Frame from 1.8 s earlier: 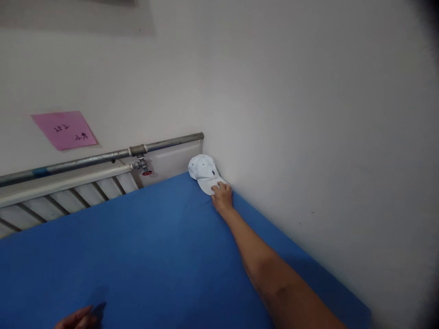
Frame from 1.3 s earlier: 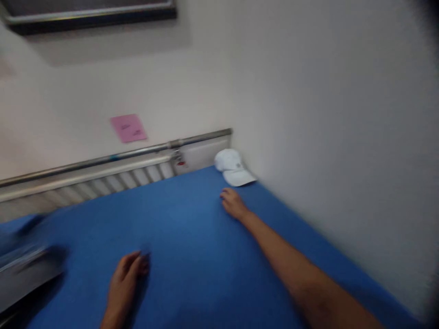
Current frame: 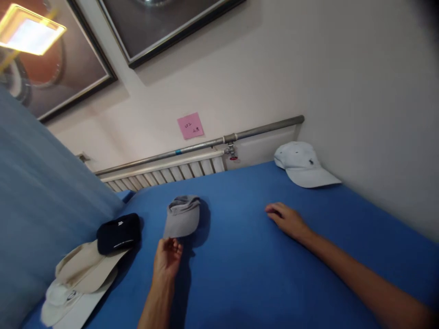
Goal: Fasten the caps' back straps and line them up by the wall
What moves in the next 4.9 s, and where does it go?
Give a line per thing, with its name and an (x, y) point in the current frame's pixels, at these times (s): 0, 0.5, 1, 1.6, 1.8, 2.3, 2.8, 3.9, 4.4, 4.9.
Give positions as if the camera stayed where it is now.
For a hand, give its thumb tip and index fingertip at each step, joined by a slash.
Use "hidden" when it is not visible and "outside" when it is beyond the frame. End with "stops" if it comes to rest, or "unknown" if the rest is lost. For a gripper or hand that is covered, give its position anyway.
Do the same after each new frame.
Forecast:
gray cap with white lettering: (183, 216) (240, 230) (225, 236) (237, 234) (236, 234) (231, 237) (229, 235) stops
left hand: (170, 237)/(168, 239) (216, 258)/(215, 259) (202, 210)/(204, 209) (222, 254)/(226, 249) (225, 257)/(229, 250) (214, 244)/(214, 247) (212, 237)/(215, 240) (215, 238)/(216, 239) (215, 239)/(217, 241) (216, 242)/(217, 241)
right hand: (267, 212)/(265, 212) (263, 202)/(257, 201) (246, 254)/(222, 245) (267, 227)/(259, 224) (269, 229)/(260, 224) (247, 225)/(246, 228) (228, 227)/(230, 232) (223, 230)/(225, 232) (221, 237)/(223, 238) (220, 242)/(221, 241)

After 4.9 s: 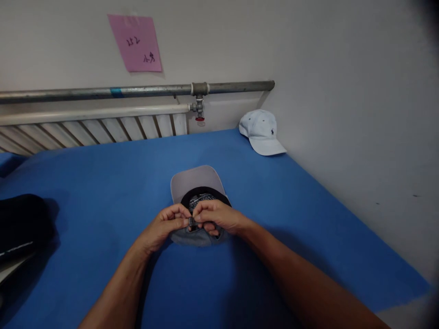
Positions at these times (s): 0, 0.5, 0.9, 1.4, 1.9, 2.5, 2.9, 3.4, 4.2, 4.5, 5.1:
left hand: (191, 220)/(190, 217) (189, 222)/(188, 216) (188, 224)/(187, 218) (189, 228)/(187, 222) (184, 227)/(186, 224) (180, 225)/(181, 237) (174, 228)/(173, 239) (180, 230)/(177, 241) (190, 234)/(193, 231) (187, 229)/(190, 229) (192, 230)/(192, 229)
right hand: (196, 219)/(196, 218) (200, 224)/(196, 216) (204, 223)/(198, 215) (200, 228)/(195, 221) (204, 206)/(204, 205) (189, 236)/(185, 227) (192, 234)/(189, 226) (187, 238)/(182, 230) (196, 219)/(199, 218) (196, 221)/(197, 217) (203, 220)/(199, 226)

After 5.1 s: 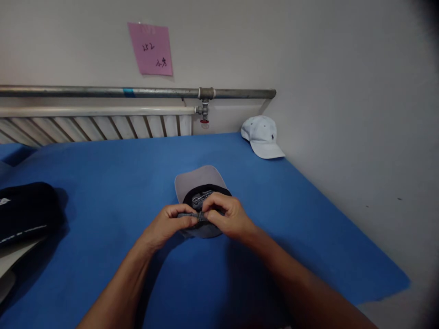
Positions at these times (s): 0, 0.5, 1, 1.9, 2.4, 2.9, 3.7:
left hand: (198, 219)/(198, 219) (201, 222)/(200, 220) (197, 220)/(195, 220) (194, 214)/(189, 219) (186, 216)/(180, 220) (192, 227)/(194, 227) (191, 220)/(186, 232)
right hand: (209, 211)/(206, 216) (206, 216)/(203, 222) (198, 223)/(196, 213) (194, 224)/(187, 216) (200, 220)/(193, 215) (205, 222)/(192, 210) (207, 214)/(203, 212)

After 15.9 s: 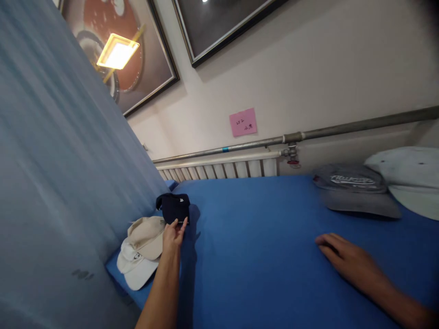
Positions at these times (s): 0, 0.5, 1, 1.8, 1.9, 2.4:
dark navy cap: (174, 207) (273, 265) (280, 276) (278, 242) (278, 247) (268, 249)
left hand: (177, 216)/(175, 213) (227, 229)/(222, 227) (242, 223)/(244, 211) (259, 238)/(266, 242) (257, 235)/(262, 237) (245, 231)/(247, 227)
right hand: (320, 244)/(316, 246) (326, 245)/(313, 237) (325, 269)/(311, 241) (307, 241)/(304, 229) (306, 238)/(298, 232) (308, 300)/(286, 281)

